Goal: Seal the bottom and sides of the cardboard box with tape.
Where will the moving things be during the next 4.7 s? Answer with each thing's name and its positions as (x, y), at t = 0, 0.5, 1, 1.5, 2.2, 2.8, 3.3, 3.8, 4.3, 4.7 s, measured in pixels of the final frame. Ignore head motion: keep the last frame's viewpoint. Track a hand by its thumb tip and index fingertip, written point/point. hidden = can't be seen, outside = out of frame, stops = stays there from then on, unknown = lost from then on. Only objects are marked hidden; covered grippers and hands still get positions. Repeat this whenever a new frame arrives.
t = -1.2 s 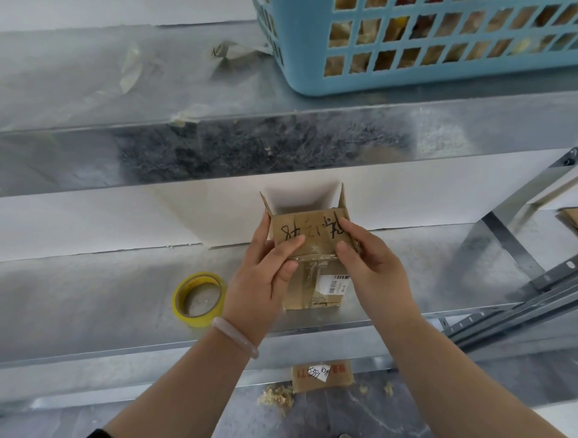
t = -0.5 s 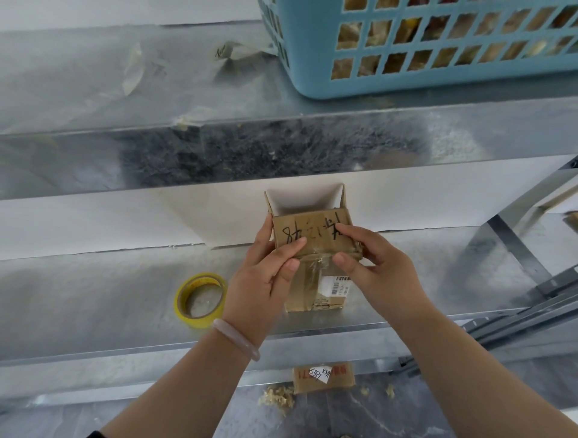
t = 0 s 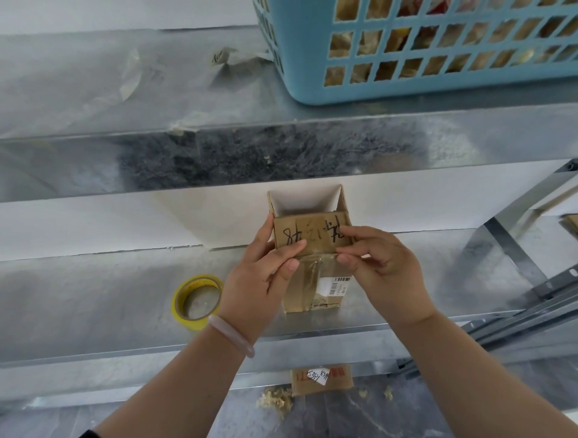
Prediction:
small brown cardboard box with white labels: (312, 252) (315, 246) (315, 253) (302, 260) (316, 294) (308, 298) stops
left hand: (295, 259)/(305, 242) (317, 246)/(292, 227) (274, 245)/(287, 235) (266, 267)/(249, 238) (278, 282)/(271, 246) (300, 302)/(289, 291) (295, 280)/(244, 248) (253, 278)/(247, 255) (285, 284)/(250, 258) (263, 280)/(248, 258)
right hand: (339, 256)/(338, 251) (331, 245)/(339, 224) (359, 242)/(343, 230) (341, 259)/(349, 212) (347, 262)/(353, 229) (317, 298)/(319, 280) (311, 282)/(351, 239) (342, 265)/(336, 248) (316, 278)/(340, 245) (334, 271)/(346, 243)

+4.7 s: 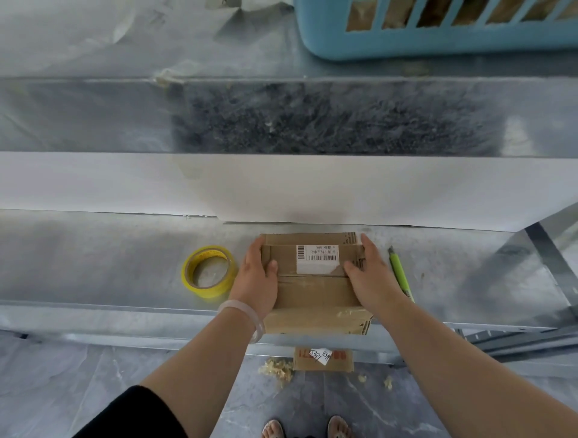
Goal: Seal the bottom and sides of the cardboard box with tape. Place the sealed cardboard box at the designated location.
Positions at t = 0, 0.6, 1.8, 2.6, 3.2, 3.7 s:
small brown cardboard box with white labels: (314, 283) (320, 252) (322, 270) (320, 264) outside outside
left hand: (272, 259)/(259, 235) (249, 248)/(230, 217) (301, 278)/(271, 249) (239, 273)/(249, 289) outside outside
right hand: (347, 259)/(363, 232) (400, 242)/(409, 214) (347, 279)/(368, 255) (393, 254)/(388, 265) (83, 252)/(94, 238) outside

